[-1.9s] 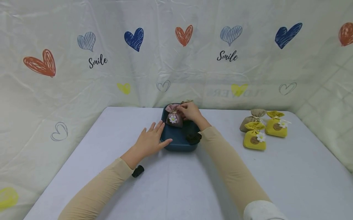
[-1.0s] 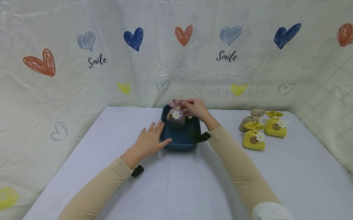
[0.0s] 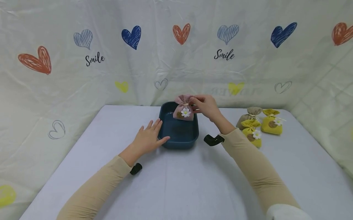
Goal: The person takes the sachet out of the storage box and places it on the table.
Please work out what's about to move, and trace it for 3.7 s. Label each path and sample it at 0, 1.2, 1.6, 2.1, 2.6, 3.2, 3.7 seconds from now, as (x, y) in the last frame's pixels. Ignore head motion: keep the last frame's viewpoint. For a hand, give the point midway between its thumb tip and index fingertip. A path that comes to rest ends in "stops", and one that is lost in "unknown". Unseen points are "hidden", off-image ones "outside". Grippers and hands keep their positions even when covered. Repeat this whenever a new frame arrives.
pink sachet with white flower: (184, 109) (201, 116) (209, 118) (219, 119) (232, 121) (246, 123) (259, 124)
right hand: (194, 99) (213, 105) (221, 106) (233, 107) (248, 110) (262, 112) (276, 113)

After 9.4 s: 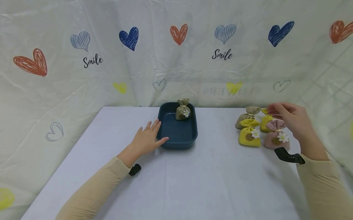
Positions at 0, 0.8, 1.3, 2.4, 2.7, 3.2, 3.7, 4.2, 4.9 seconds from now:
right hand: (275, 106) (240, 103) (223, 101) (201, 98) (199, 97) (196, 95) (195, 98) (193, 99) (190, 100)

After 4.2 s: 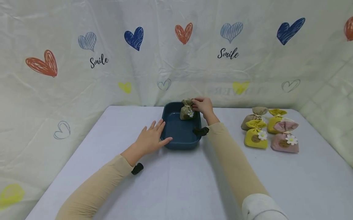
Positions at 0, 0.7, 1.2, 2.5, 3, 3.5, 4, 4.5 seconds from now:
olive-brown sachet with white flower: (187, 111) (187, 112) (186, 111) (186, 108) (190, 107) (198, 108) (204, 110) (212, 113)
right hand: (198, 99) (194, 100) (192, 99) (195, 95) (199, 94) (207, 95) (215, 97) (224, 99)

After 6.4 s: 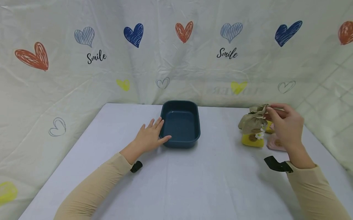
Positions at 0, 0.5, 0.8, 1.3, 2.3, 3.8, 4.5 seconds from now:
olive-brown sachet with white flower: (254, 122) (270, 123) (279, 123) (291, 125) hidden (310, 144) (309, 143)
right hand: (272, 108) (292, 108) (304, 108) (318, 110) unknown

